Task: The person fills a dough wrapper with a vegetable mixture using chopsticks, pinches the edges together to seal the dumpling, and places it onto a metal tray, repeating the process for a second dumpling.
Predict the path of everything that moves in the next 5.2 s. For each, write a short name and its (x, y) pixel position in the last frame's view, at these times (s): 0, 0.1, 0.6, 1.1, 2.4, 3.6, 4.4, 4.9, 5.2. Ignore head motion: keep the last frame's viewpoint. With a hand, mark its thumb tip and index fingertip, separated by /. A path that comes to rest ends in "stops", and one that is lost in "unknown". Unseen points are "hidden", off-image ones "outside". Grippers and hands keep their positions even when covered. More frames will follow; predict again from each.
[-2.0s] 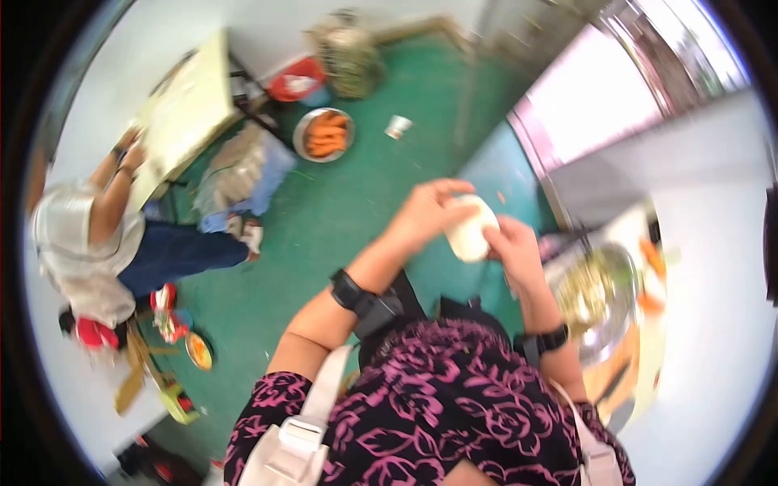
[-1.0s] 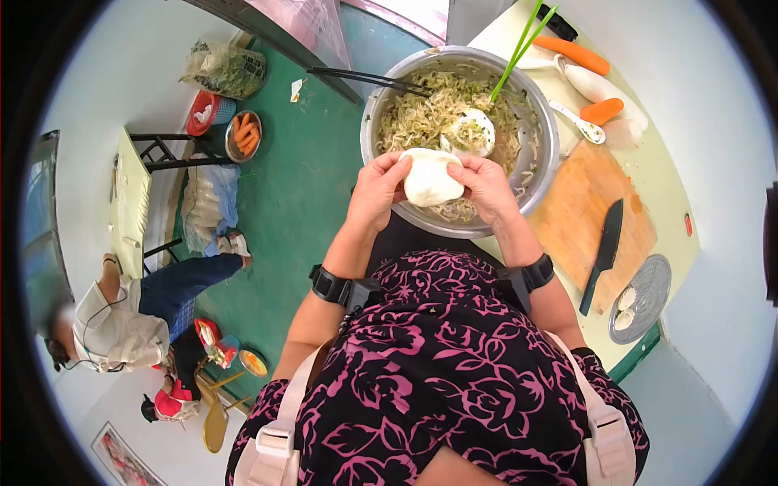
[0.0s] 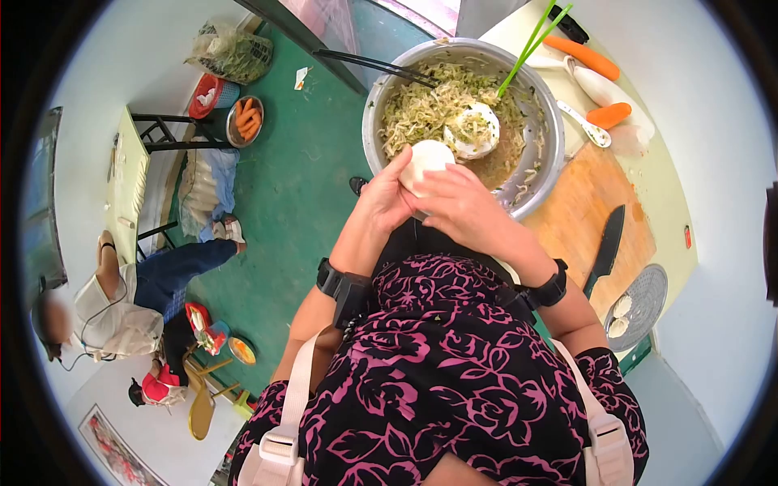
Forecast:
white dough wrapper: (427, 165) (423, 164) (447, 176) (448, 189) (436, 200) (375, 184) (374, 182) (359, 180) (364, 183)
pair of black chopsticks: (377, 66) (377, 66) (377, 66) (377, 66) (377, 66) (575, 103) (517, 182) (517, 199) (492, 196)
left hand: (409, 148)/(433, 150) (407, 147)/(427, 141) (443, 182)/(449, 163) (440, 169)/(450, 167) (398, 136)/(460, 152) (352, 173)/(377, 160) (361, 168)/(376, 158) (332, 167)/(353, 158) (342, 170)/(361, 163)
right hand: (429, 206)/(423, 191) (446, 199)/(445, 176) (466, 166)/(465, 155) (455, 167)/(450, 161) (443, 192)/(446, 183) (532, 107)/(527, 94) (516, 181)/(512, 175) (508, 201)/(501, 185) (477, 191)/(473, 181)

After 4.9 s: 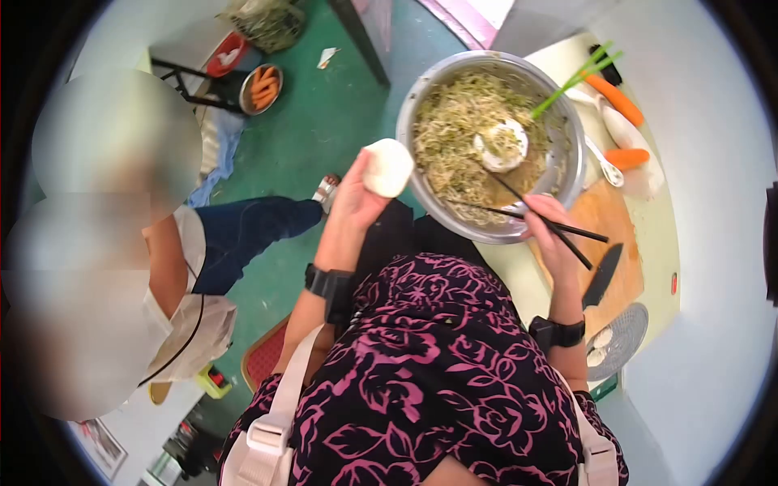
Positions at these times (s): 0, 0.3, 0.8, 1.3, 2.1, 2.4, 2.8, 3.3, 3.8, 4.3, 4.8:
white dough wrapper: (387, 168) (391, 172) (394, 173) (414, 164) (462, 173) (458, 171) (463, 167) (459, 162) (455, 158) (414, 146) (401, 150)
pair of black chopsticks: (539, 217) (519, 210) (529, 193) (556, 198) (557, 232) (561, 236) (564, 208) (555, 215) (556, 217) (533, 208) (547, 204)
left hand: (362, 149)/(385, 145) (372, 154)/(392, 151) (375, 155)/(394, 152) (389, 141)/(417, 139) (465, 164)/(465, 150) (468, 168)/(464, 150) (449, 142)/(468, 143) (453, 149)/(461, 144) (446, 144)/(457, 137) (392, 123)/(414, 123) (379, 130)/(401, 128)
right hand: (530, 217)/(528, 201) (504, 202)/(502, 192) (522, 187)/(519, 181) (565, 198)/(559, 189) (539, 223)/(539, 216) (550, 230)/(550, 223) (570, 211)/(571, 200) (556, 218)/(556, 209) (554, 217)/(557, 211) (525, 204)/(522, 195) (546, 201)/(544, 192)

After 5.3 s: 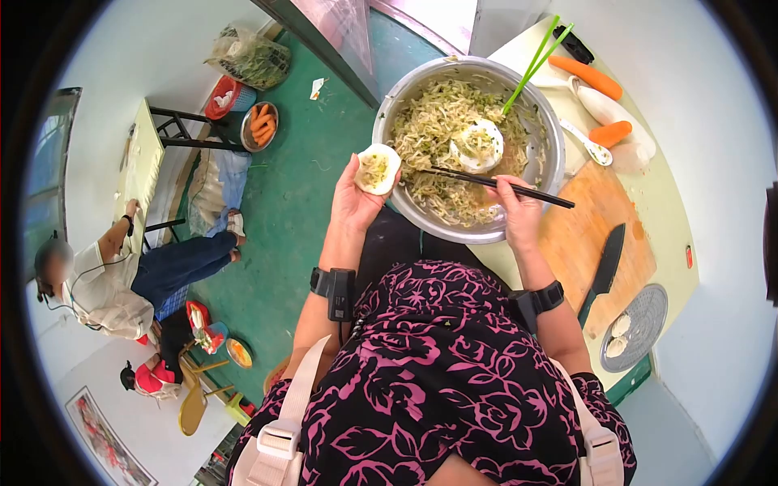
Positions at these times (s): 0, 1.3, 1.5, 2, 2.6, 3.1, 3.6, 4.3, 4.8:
white dough wrapper: (377, 169) (418, 169) (422, 173) (419, 170) (394, 164) (428, 173) (446, 171) (451, 175) (389, 159)
pair of black chopsticks: (498, 185) (517, 191) (520, 195) (523, 195) (562, 202) (568, 140) (557, 167) (576, 133) (537, 198)
left hand: (351, 155)/(375, 150) (412, 162)/(421, 147) (413, 162)/(424, 149) (405, 158)/(422, 146) (384, 155)/(395, 142) (418, 161)/(430, 149) (438, 160)/(450, 150) (445, 163)/(456, 154) (380, 149)/(391, 139)
right hand: (502, 182)/(498, 178) (529, 195)/(527, 187) (529, 197)/(528, 189) (541, 196)/(538, 187) (565, 201)/(566, 196) (556, 131)/(556, 127) (559, 169)/(569, 160) (590, 118)/(584, 121) (540, 199)/(537, 189)

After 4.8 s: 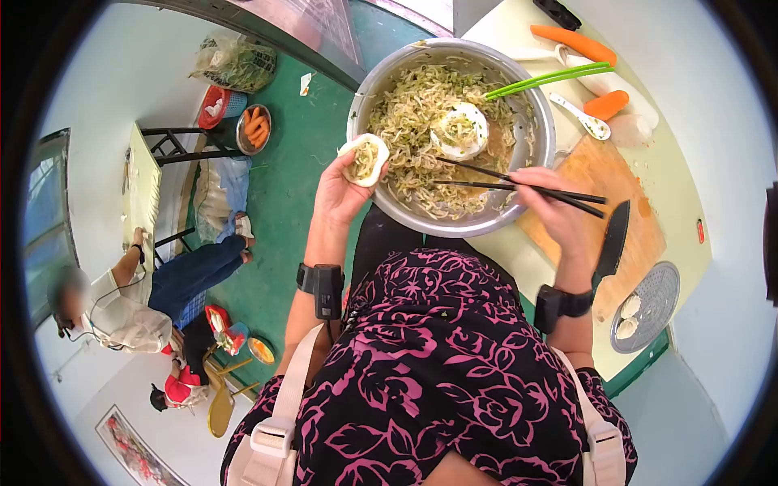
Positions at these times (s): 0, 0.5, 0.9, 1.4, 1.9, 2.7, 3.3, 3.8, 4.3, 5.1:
white dough wrapper: (363, 160) (366, 169) (371, 169) (388, 168) (388, 169) (392, 169) (397, 174) (406, 175) (418, 172) (438, 194)
pair of black chopsticks: (520, 187) (506, 171) (493, 170) (474, 178) (485, 184) (499, 182) (569, 138) (521, 118) stops
left hand: (351, 153)/(364, 139) (354, 163)/(366, 145) (356, 160)/(369, 144) (371, 156)/(386, 140) (373, 158)/(386, 141) (381, 160)/(392, 142) (394, 165)/(398, 149) (403, 166)/(410, 149) (409, 163)/(422, 144) (430, 183)/(445, 163)
right hand: (523, 189)/(519, 179) (514, 165)/(510, 161) (550, 165)/(542, 156) (516, 164)/(509, 158) (536, 172)/(530, 163) (546, 174)/(541, 164) (569, 126)/(567, 123) (558, 109)/(559, 104) (496, 177)/(494, 161) (463, 208)/(460, 175)

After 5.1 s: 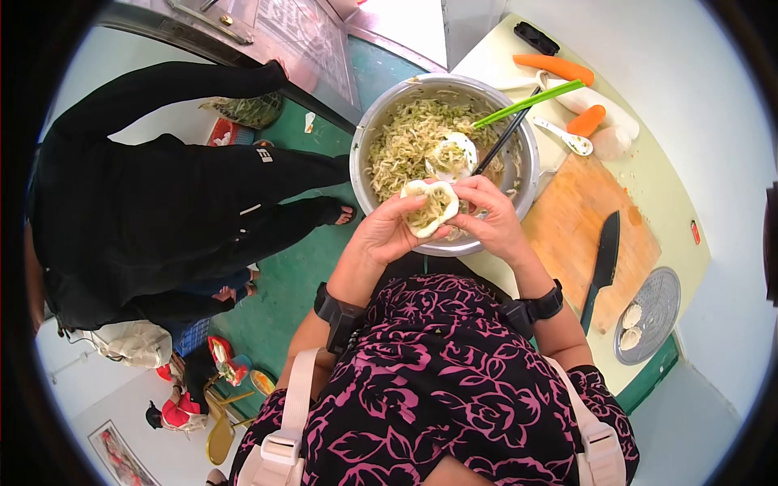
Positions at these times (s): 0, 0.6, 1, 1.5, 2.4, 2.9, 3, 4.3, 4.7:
left hand: (422, 198)/(435, 182) (435, 204)/(435, 188) (426, 192)/(437, 181) (433, 199)/(440, 189) (443, 205)/(451, 187) (445, 200)/(450, 186) (446, 201)/(451, 187) (433, 196)/(448, 180) (436, 197)/(446, 186)

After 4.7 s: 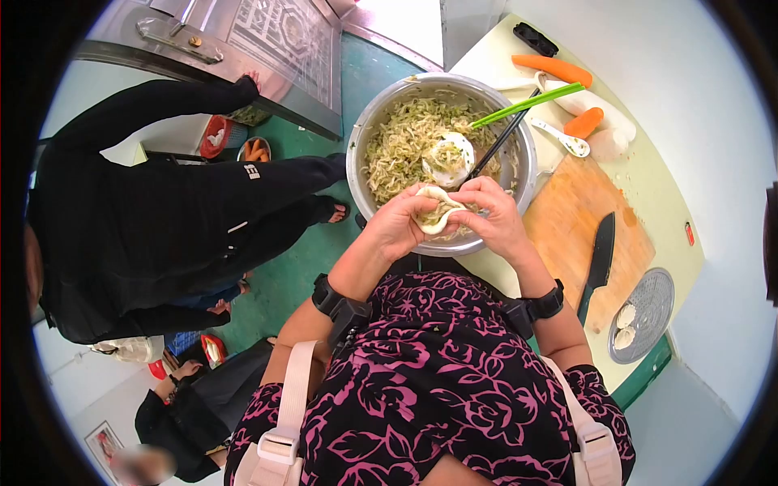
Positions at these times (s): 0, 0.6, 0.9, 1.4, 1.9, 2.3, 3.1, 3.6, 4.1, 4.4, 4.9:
right hand: (455, 217)/(454, 197) (456, 222)/(457, 189) (452, 228)/(445, 194) (450, 226)/(447, 196) (454, 215)/(454, 200) (457, 215)/(456, 195) (455, 212)/(459, 204) (454, 219)/(453, 197) (442, 224)/(439, 190) (443, 222)/(441, 190) (445, 212)/(447, 197)

